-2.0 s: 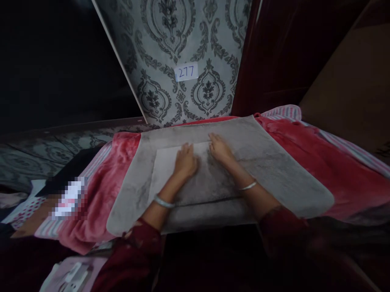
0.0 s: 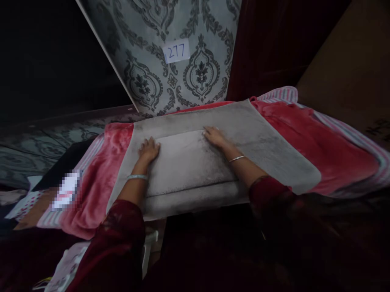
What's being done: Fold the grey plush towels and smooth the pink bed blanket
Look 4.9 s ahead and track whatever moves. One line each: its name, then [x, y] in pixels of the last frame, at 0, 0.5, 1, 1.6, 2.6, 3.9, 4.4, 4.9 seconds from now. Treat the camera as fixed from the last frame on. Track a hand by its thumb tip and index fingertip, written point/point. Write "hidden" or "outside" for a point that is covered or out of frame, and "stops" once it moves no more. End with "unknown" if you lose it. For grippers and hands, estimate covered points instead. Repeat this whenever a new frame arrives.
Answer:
left hand: [159, 142]/[152, 137] [214, 171]/[210, 157] [153, 181]/[151, 169] [159, 153]/[153, 145] [203, 140]/[204, 134] [212, 139]/[211, 132] [163, 145]/[159, 141] [216, 171]/[214, 156]
right hand: [205, 132]/[203, 127] [217, 161]/[211, 151] [216, 160]/[212, 151] [219, 142]/[219, 135] [219, 182]/[210, 169] [212, 140]/[206, 133] [214, 142]/[209, 136] [216, 152]/[211, 143]

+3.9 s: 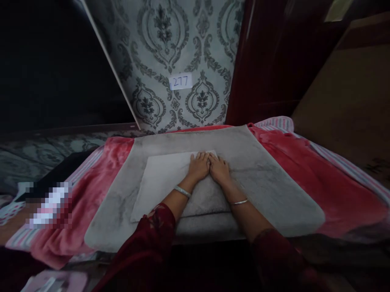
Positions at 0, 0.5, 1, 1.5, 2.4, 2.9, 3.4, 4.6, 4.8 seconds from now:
small folded grey plush towel: [183, 183] [183, 183] [183, 183] [183, 183] [184, 186] [182, 186] [175, 185] [175, 193] [175, 194]
left hand: [210, 161]/[210, 153] [162, 164]/[158, 158] [211, 197]/[211, 180] [163, 201]/[157, 186] [152, 174]/[149, 173] unknown
right hand: [210, 162]/[206, 154] [213, 165]/[208, 157] [213, 175]/[209, 165] [214, 182]/[208, 172] [217, 171]/[218, 165] [216, 169]/[215, 170] [212, 146]/[209, 143] unknown

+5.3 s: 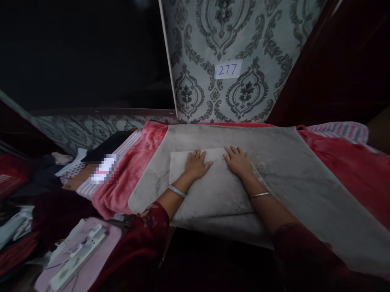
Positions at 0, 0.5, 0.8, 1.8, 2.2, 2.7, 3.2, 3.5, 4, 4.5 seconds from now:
small folded grey plush towel: [213, 181] [213, 181] [213, 181] [213, 181] [211, 183] [214, 184] [231, 181] [225, 187] [227, 187] [224, 189]
left hand: [209, 162]/[204, 152] [184, 161]/[177, 152] [223, 201]/[220, 180] [177, 170]/[174, 155] [188, 150]/[188, 149] [195, 152]/[190, 152] [190, 155]/[190, 155] [193, 173]/[191, 173] [200, 162]/[201, 161] [198, 163]/[200, 157]
right hand: [225, 156]/[224, 149] [226, 155]/[226, 149] [222, 179]/[218, 168] [255, 175]/[260, 163] [252, 173]/[251, 167] [252, 174]/[250, 170] [264, 135]/[259, 133] [251, 148]/[251, 142] [261, 184]/[254, 181] [257, 184]/[252, 182]

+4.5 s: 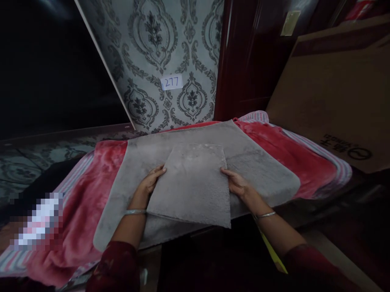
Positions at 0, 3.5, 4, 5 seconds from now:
small folded grey plush towel: [194, 182] outside outside outside
left hand: [167, 170]/[169, 164] outside outside outside

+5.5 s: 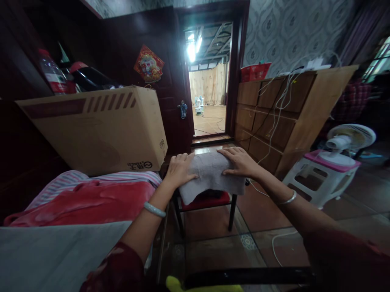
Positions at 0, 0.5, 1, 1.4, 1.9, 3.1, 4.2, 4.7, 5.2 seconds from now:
left hand: [196, 176]/[195, 154] [194, 178]/[195, 157] [187, 178]/[194, 155] [183, 182]/[188, 158] [149, 217]/[148, 189] unknown
right hand: [220, 172]/[215, 151] [219, 171]/[216, 152] [234, 170]/[222, 150] [232, 173]/[222, 150] [201, 171]/[192, 158] outside outside outside outside

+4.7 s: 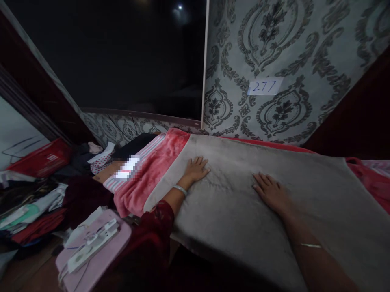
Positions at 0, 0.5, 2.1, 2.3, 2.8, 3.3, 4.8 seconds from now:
left hand: [210, 170]/[208, 161] [190, 153]/[185, 148] [198, 138]/[192, 135] [202, 138]/[197, 137] [231, 161]/[234, 154] [203, 140]/[198, 137] [201, 148]/[196, 143]
right hand: [255, 184]/[254, 174] [253, 185]/[252, 176] [320, 159]/[328, 156] [322, 159]/[329, 156] [257, 165]/[253, 155] [313, 158]/[323, 156] unknown

